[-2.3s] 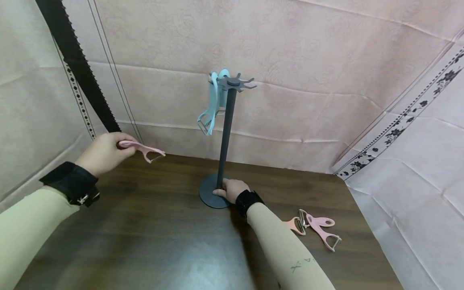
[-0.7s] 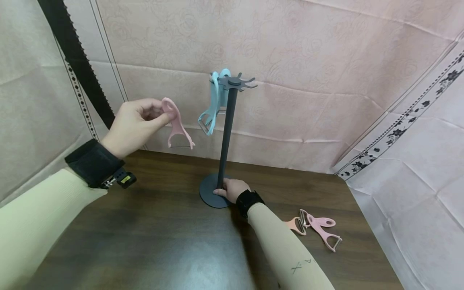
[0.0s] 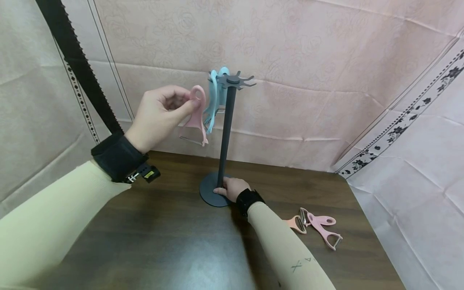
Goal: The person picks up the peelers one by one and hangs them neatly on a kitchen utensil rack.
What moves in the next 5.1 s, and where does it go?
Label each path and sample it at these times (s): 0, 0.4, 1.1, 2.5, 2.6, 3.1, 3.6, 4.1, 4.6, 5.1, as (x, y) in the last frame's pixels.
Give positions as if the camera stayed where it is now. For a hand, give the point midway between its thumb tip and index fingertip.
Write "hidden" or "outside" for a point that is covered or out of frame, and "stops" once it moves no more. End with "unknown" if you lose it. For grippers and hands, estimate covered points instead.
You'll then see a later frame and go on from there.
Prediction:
pink peeler: (197, 116) (205, 113) (210, 112) (219, 114) stops
left hand: (194, 102) (205, 98) (211, 98) (212, 104) (209, 106) (190, 123) (186, 150) (205, 176) (216, 186) (223, 184)
right hand: (216, 191) (217, 190) (216, 190) (217, 191) (219, 192) (228, 194) (261, 202) (278, 213) (281, 217) (286, 222)

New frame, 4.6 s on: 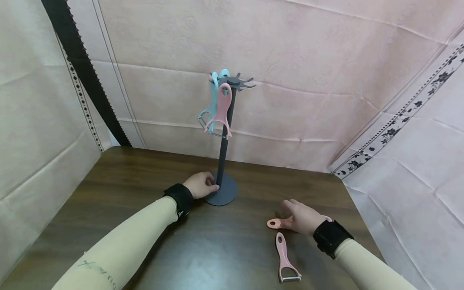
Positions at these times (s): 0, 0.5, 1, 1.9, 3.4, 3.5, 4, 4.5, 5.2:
orange peeler: (285, 223) (285, 222) (285, 221) (281, 215) (279, 164) (279, 158) (271, 125) (265, 109) (255, 96)
right hand: (279, 215) (284, 220) (283, 222) (281, 217) (278, 169) (276, 161) (269, 129) (263, 114) (253, 99)

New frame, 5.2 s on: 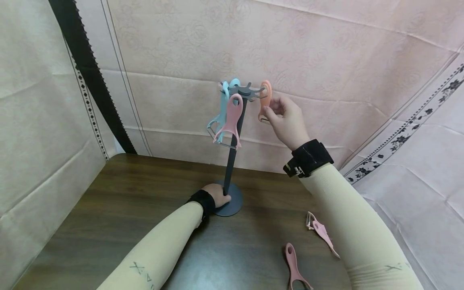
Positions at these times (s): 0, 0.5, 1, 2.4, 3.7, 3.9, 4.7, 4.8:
orange peeler: (265, 103) (256, 98) (254, 99) (251, 102) (250, 107) stops
right hand: (263, 106) (255, 100) (252, 102) (248, 105) (261, 137) (272, 161) (311, 222) (316, 225)

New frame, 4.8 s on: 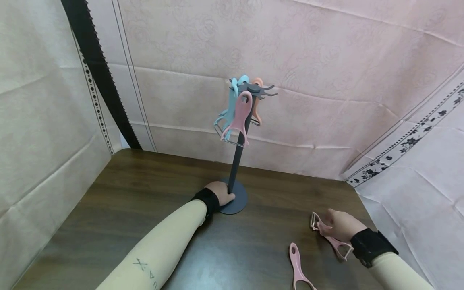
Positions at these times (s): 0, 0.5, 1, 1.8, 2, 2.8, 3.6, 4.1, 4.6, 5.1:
pink peeler: (333, 240) (331, 238) (330, 238) (318, 224) (317, 222) (308, 183) (282, 120) (275, 106) (272, 102) (270, 105)
right hand: (321, 226) (325, 236) (322, 230) (315, 222) (315, 217) (305, 177) (278, 116) (271, 103) (268, 98) (265, 103)

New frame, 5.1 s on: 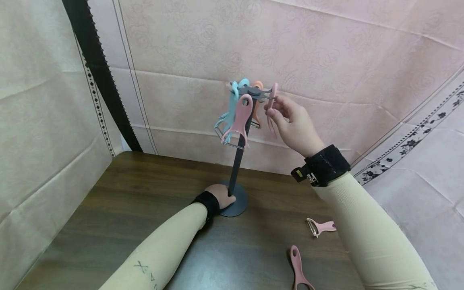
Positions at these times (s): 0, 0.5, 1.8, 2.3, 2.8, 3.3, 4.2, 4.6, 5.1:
pink peeler: (323, 227) (323, 227) (323, 227) (323, 227) (323, 227) (323, 227) (319, 227) (317, 226) (313, 222)
right hand: (265, 105) (261, 109) (283, 147) (296, 184) (320, 209) (331, 220) (325, 231) (323, 230) (319, 223)

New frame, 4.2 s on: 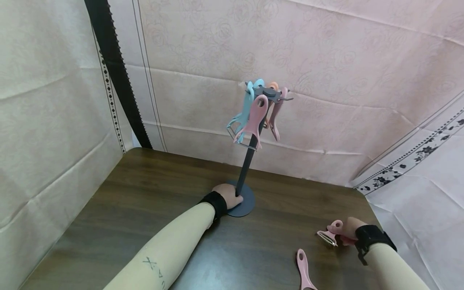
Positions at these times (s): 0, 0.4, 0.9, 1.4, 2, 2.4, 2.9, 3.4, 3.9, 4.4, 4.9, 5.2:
pink peeler: (332, 231) (331, 230) (327, 226) (318, 206) (308, 164) (305, 152) (304, 145) (298, 138) (289, 122) (283, 121) stops
right hand: (334, 235) (331, 234) (327, 227) (318, 204) (308, 165) (304, 151) (303, 144) (298, 136) (290, 120) (283, 120) stops

